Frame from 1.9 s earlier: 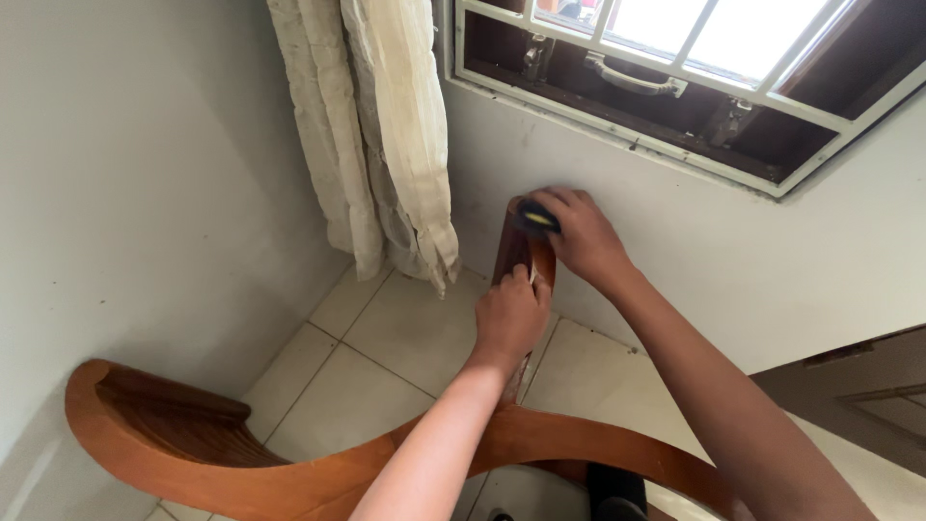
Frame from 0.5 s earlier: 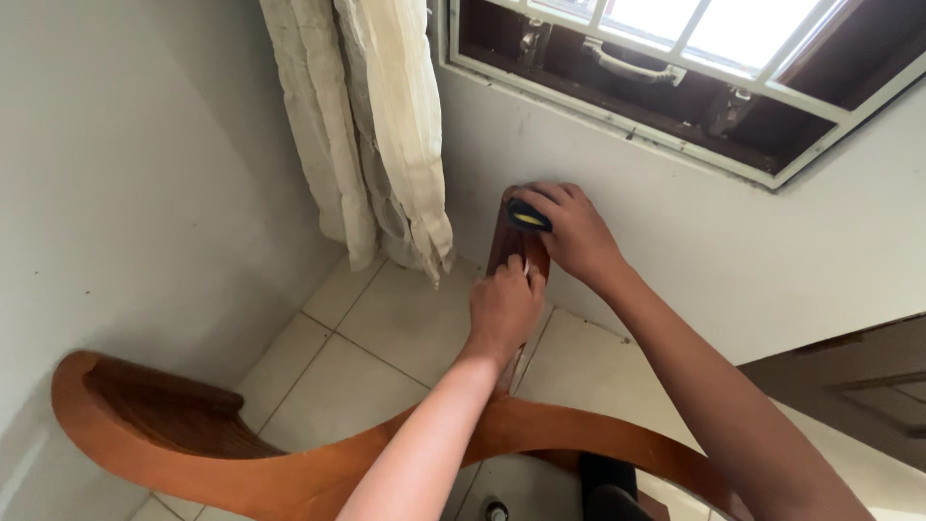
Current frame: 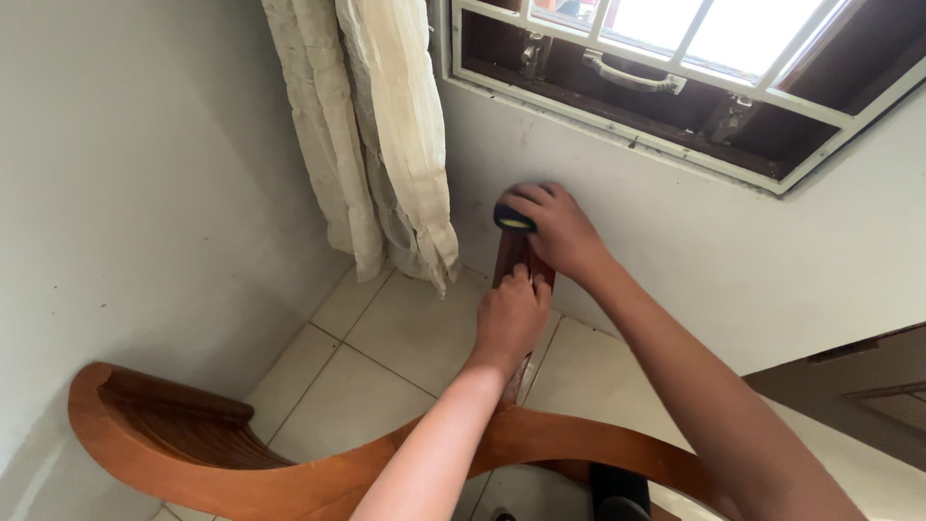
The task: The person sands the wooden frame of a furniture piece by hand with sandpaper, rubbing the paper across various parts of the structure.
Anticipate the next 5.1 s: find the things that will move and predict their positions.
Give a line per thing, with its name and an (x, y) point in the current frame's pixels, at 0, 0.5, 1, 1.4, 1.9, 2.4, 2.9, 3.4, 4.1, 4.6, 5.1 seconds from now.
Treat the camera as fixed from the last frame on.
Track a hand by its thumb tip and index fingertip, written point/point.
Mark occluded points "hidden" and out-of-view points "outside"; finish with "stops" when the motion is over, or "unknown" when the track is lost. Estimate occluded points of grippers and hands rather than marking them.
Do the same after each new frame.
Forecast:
black and yellow sanding pad with gray sandpaper: (515, 217) (511, 201) (542, 216) (505, 212) (522, 206) (536, 226) (542, 247) (514, 337) (459, 396) (490, 393) (474, 397)
left hand: (539, 279)/(525, 284) (539, 278)/(526, 286) (539, 276)/(525, 283) (538, 279)/(524, 283) (538, 277)/(524, 283) (538, 276)/(524, 284) (536, 302)/(512, 311) (484, 431)/(448, 377) (379, 410)/(381, 400) (387, 404)/(385, 396) (437, 409)/(421, 374)
right hand: (533, 228)/(504, 202) (532, 213)/(512, 181) (556, 229)/(535, 197) (525, 221)/(500, 194) (543, 219)/(520, 187) (551, 242)/(525, 205) (551, 268)/(529, 228) (539, 359)/(496, 320) (488, 424)/(430, 409) (508, 419)/(468, 382) (475, 391)/(461, 342)

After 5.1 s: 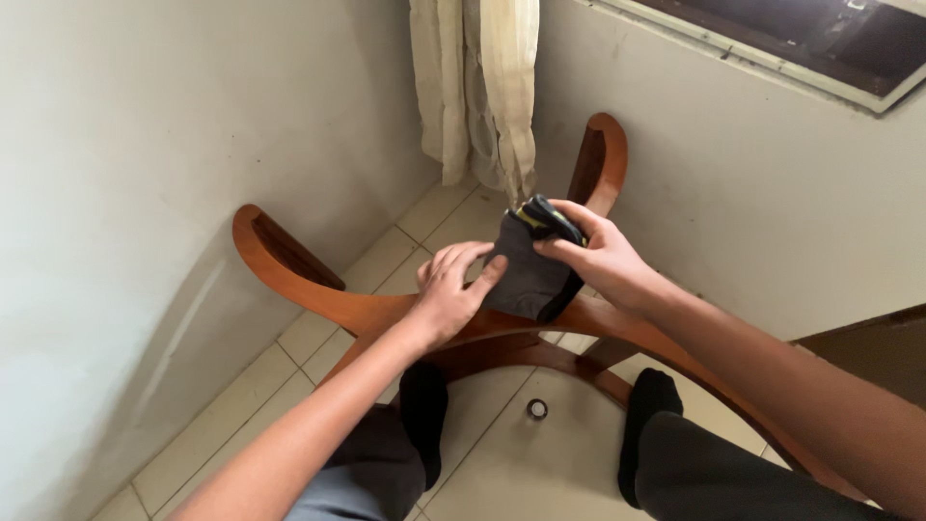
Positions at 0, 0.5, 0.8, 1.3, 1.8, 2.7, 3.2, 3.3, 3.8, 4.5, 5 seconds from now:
black and yellow sanding pad with gray sandpaper: (535, 253) (526, 261) (509, 272) (498, 281) (515, 259) (495, 258) (554, 304) (557, 269) (493, 348) (455, 317) (551, 259)
left hand: (502, 263)/(490, 243) (514, 272)/(514, 270) (479, 244)/(502, 255) (478, 238)/(499, 253) (459, 306)/(434, 265) (446, 365)/(435, 283) (445, 363)/(435, 282) (446, 362)/(434, 280) (442, 367)/(433, 282) (440, 361)/(429, 280) (441, 357)/(430, 283)
right hand: (538, 244)/(531, 208) (536, 244)/(534, 207) (544, 279)/(496, 232) (488, 320)/(493, 233) (534, 291)/(518, 235) (523, 275)/(485, 238) (562, 323)/(530, 302) (575, 279)/(536, 257) (530, 358)/(475, 344) (498, 328)/(441, 310) (577, 280)/(532, 240)

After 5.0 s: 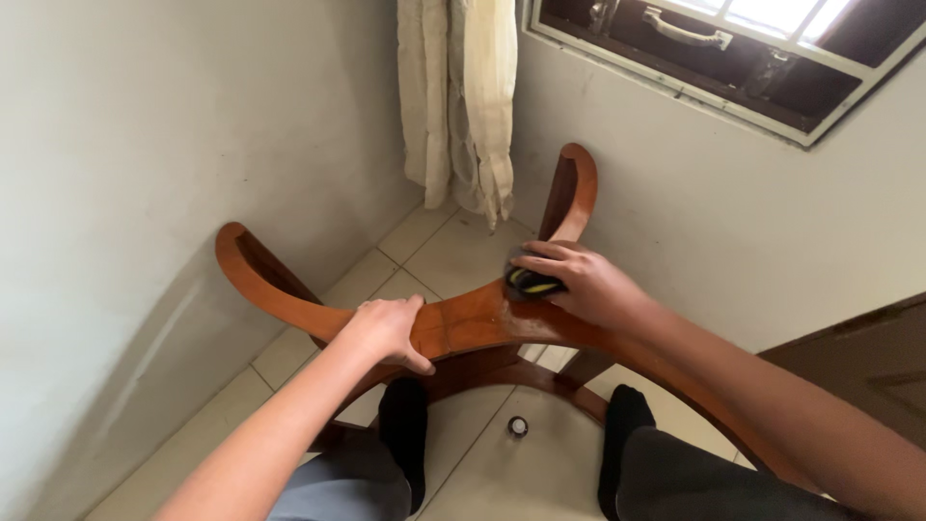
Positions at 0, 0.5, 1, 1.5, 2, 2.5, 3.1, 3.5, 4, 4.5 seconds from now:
black and yellow sanding pad with gray sandpaper: (531, 278) (475, 360) (507, 280) (482, 348) (503, 276) (472, 344) (448, 304) (521, 345) (459, 295) (504, 295)
right hand: (556, 297)/(512, 260) (515, 371)/(460, 364) (530, 299)/(489, 265) (516, 356)/(459, 347) (535, 295)/(493, 261) (509, 350)/(449, 343) (482, 317)/(432, 288) (548, 358)/(497, 345) (486, 303)/(443, 278) (533, 309)/(487, 281)

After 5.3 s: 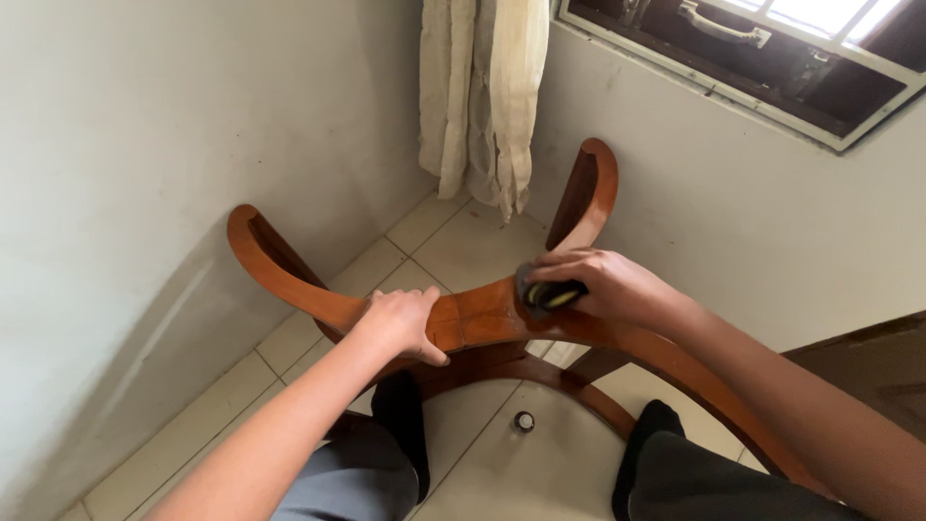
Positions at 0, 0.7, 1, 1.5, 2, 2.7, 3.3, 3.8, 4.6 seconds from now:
black and yellow sanding pad with gray sandpaper: (547, 291) (550, 324) (519, 268) (537, 339) (463, 312) (475, 290) (537, 274) (526, 346) (521, 358)
right hand: (569, 303)/(522, 277) (565, 335)/(531, 320) (543, 285)/(504, 251) (565, 341)/(514, 336) (497, 321)/(446, 295) (511, 298)/(461, 275) (564, 287)/(517, 257) (553, 360)/(507, 344) (545, 368)/(500, 360)

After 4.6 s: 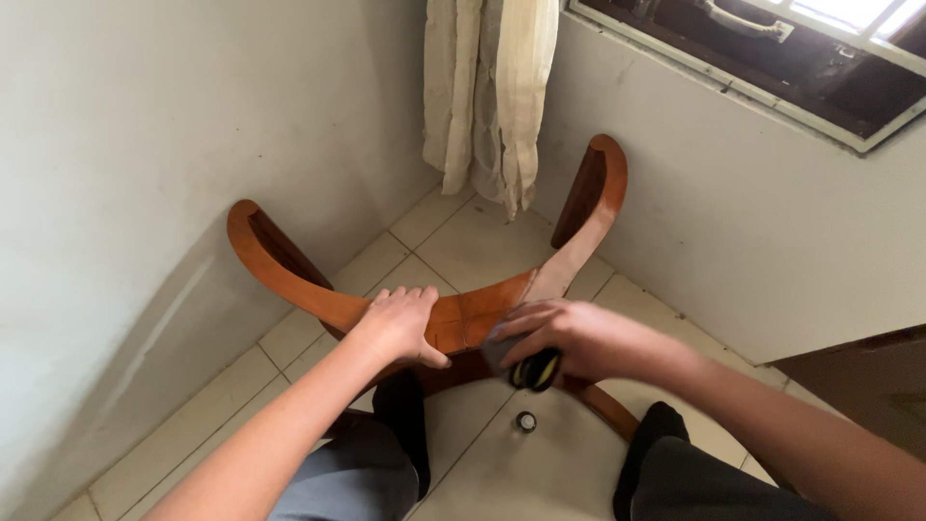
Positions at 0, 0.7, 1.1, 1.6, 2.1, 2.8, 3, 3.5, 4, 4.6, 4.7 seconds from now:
black and yellow sanding pad with gray sandpaper: (527, 362) (516, 346) (509, 272) (576, 289) (516, 366) (613, 232) (599, 209) (614, 139) (594, 134) (608, 155) (607, 165)
left hand: (441, 367)/(429, 290) (443, 372)/(430, 294) (445, 376)/(431, 306) (447, 371)/(434, 298) (449, 378)/(432, 293) (531, 253)/(531, 253) (557, 241)/(553, 237) (577, 219)/(576, 217) stops
right hand: (552, 372)/(505, 363) (540, 357)/(496, 339) (544, 288)/(498, 261) (589, 294)/(548, 284) (559, 368)/(502, 367) (635, 245)/(595, 222) (618, 219)/(586, 190) (624, 159)/(618, 118) (611, 149)/(600, 122) (624, 171)/(604, 142) (618, 172)/(602, 148)

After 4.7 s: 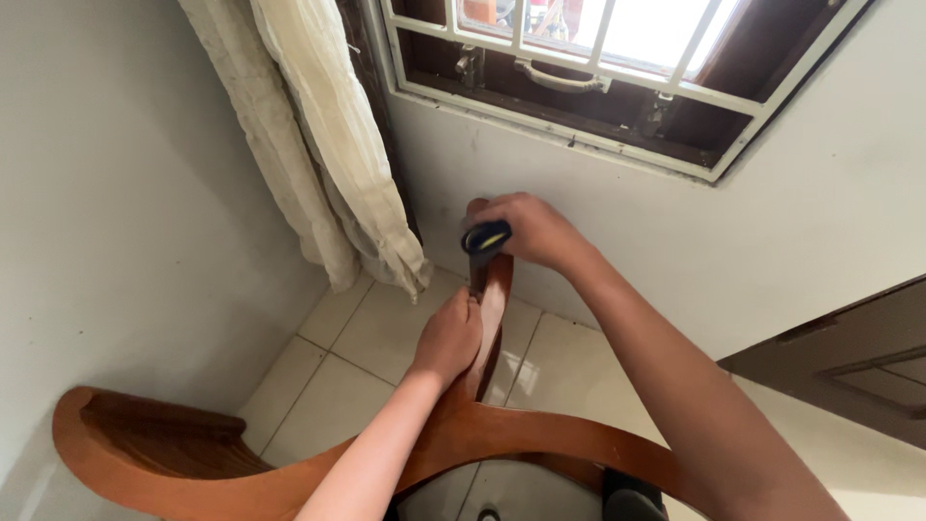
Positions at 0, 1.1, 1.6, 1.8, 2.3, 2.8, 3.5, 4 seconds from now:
black and yellow sanding pad with gray sandpaper: (486, 237) (472, 218) (478, 214) (474, 215) (477, 222) (470, 210) (470, 307) (423, 455)
left hand: (472, 300)/(476, 301) (474, 301)/(477, 302) (475, 301)/(477, 299) (474, 302)/(477, 301) (482, 294)/(478, 293) (483, 296)/(480, 299) (438, 376)/(436, 367) (365, 440)/(384, 411)
right hand: (499, 242)/(476, 222) (490, 228)/(469, 195) (495, 225)/(477, 191) (491, 227)/(472, 196) (485, 228)/(469, 208) (487, 221)/(466, 192) (486, 318)/(459, 286) (456, 473)/(403, 435)

